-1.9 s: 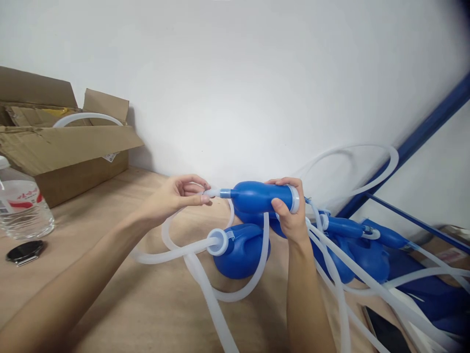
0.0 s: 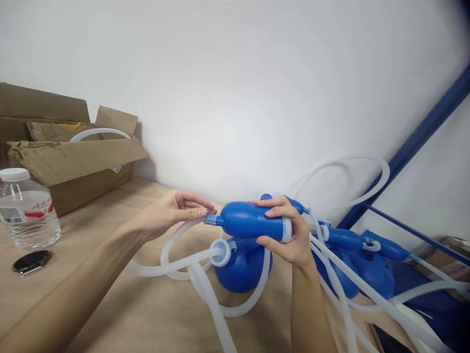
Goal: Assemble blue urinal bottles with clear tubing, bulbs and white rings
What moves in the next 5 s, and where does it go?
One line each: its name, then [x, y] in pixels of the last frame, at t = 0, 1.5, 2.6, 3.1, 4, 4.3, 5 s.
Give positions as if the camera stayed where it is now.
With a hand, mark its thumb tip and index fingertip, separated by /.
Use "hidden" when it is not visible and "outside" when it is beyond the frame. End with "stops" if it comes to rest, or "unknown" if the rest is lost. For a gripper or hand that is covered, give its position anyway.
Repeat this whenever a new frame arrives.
blue bulb receiver: [245, 220] [245, 227] [243, 218] [251, 216] [258, 227] stops
clear tube with metal clip: [133, 265] [136, 219] [139, 220] [146, 218] [157, 214] stops
translucent lid with strap: [288, 229] [288, 237] [280, 229] [290, 225] [303, 235] [309, 241] [304, 238]
left hand: [210, 212]/[215, 209] [214, 220]/[215, 220] [215, 209]/[215, 211] [215, 218]/[213, 220] [218, 235]/[212, 238] [222, 235]/[206, 233] [222, 224]/[205, 234]
right hand: [256, 238]/[264, 216] [253, 249]/[261, 237] [248, 234]/[256, 216] [260, 229]/[268, 214] [270, 247]/[281, 242] [276, 253]/[287, 248] [272, 250]/[283, 238]

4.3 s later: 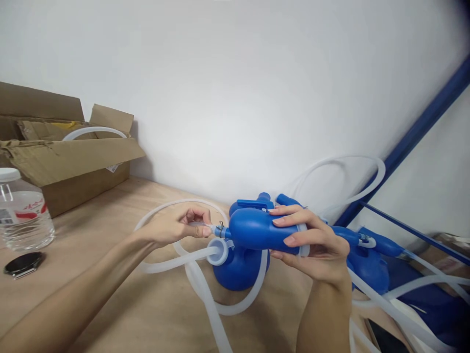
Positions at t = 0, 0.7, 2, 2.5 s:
blue bulb receiver: [257, 228] [257, 226] [263, 224] [237, 229]
clear tube with metal clip: [149, 215] [149, 214] [148, 218] [163, 212]
translucent lid with strap: [305, 239] [301, 236] [309, 231] [262, 239]
left hand: [219, 234]/[203, 232] [219, 223]/[202, 234] [219, 230]/[223, 227] [212, 219]/[213, 222]
right hand: [273, 251]/[284, 246] [269, 248]/[280, 236] [277, 242]/[287, 224] [251, 243]/[247, 240]

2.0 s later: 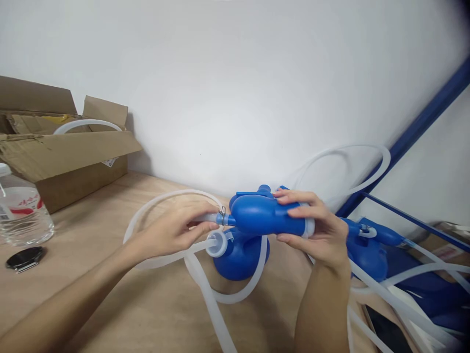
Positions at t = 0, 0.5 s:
blue bulb receiver: [261, 215] [236, 221]
clear tube with metal clip: [142, 212] [159, 205]
translucent lid with strap: [310, 222] [261, 230]
left hand: [217, 222]/[221, 219] [210, 212]/[211, 215]
right hand: [276, 233]/[286, 214] [250, 234]/[246, 231]

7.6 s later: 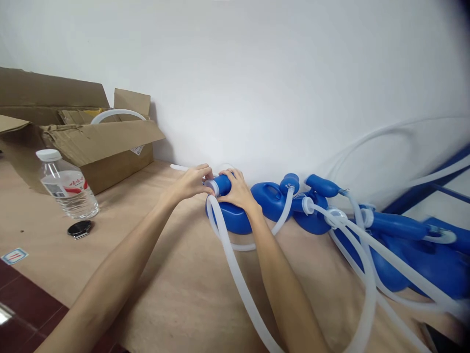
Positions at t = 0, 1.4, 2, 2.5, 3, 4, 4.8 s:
blue bulb receiver: [222, 183] [221, 182] [221, 183] [221, 181] [224, 181] [226, 178] [235, 183]
long clear tube: [217, 216] [233, 230] [264, 225] [296, 219] stops
translucent lid with strap: [211, 187] [210, 215] [210, 215] [209, 214] [208, 212] [207, 209] [212, 240]
white ring: hidden [210, 185] [210, 185] [209, 182] [212, 180] [214, 178] [233, 190]
left hand: [219, 191]/[209, 182] [266, 279]/[270, 276] unknown
right hand: [213, 199]/[218, 174] [216, 183]/[218, 172] [216, 185]/[218, 172] [217, 183]/[221, 171] [221, 181]/[225, 170] [224, 179]/[227, 169] [244, 176]/[234, 174]

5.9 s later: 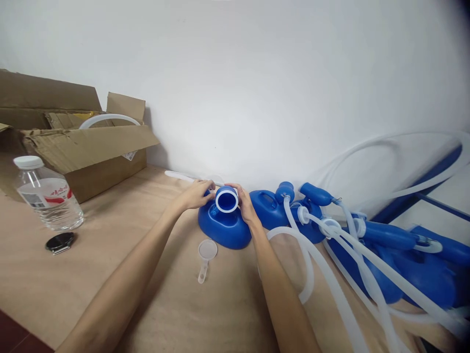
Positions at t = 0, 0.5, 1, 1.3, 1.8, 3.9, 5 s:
blue bulb receiver: [227, 195] [228, 199] [226, 202] [225, 203] [226, 202] [264, 197] [221, 184]
blue urinal bottle: [224, 226] [224, 227] [223, 227] [223, 227] [223, 228] [196, 209] [165, 190]
clear tube with metal clip: [176, 176] [170, 181] [170, 184] [171, 185] [179, 177] [179, 177] [216, 235]
white screw cap: [209, 187] [198, 188] [198, 188] [196, 186] [144, 202] stops
white ring: [227, 201] [230, 206] [226, 210] [225, 210] [228, 210] [269, 212] hidden
left hand: [214, 196]/[215, 190] [205, 187]/[205, 187] [204, 186]/[205, 186] [199, 181]/[199, 185] [188, 202]/[188, 189] [179, 197]/[175, 187] [227, 194]/[226, 170]
right hand: [238, 185]/[225, 186] [237, 184]/[223, 187] [235, 188]/[222, 190] [234, 188]/[222, 190] [235, 189]/[223, 189] [275, 173]/[254, 179] [250, 167]/[241, 180]

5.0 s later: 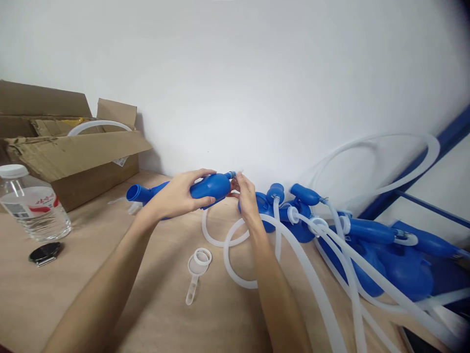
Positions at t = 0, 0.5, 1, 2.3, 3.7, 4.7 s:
blue bulb receiver: [211, 187] [207, 190] [207, 193] [195, 239] [234, 194] [235, 217]
clear tube with metal clip: [209, 238] [209, 238] [207, 235] [220, 264] [200, 240] [197, 239]
white ring: hidden [189, 201] hidden [170, 261] [214, 185] [208, 253]
left hand: [215, 197]/[216, 174] [213, 193]/[212, 177] [211, 203]/[214, 180] [198, 254]/[193, 217] [229, 186]/[208, 195] [207, 225]/[203, 223]
right hand: [238, 170]/[231, 183] [229, 177]/[225, 187] [233, 174]/[224, 177] [220, 177]/[222, 192] [258, 176]/[255, 181] [245, 176]/[240, 184]

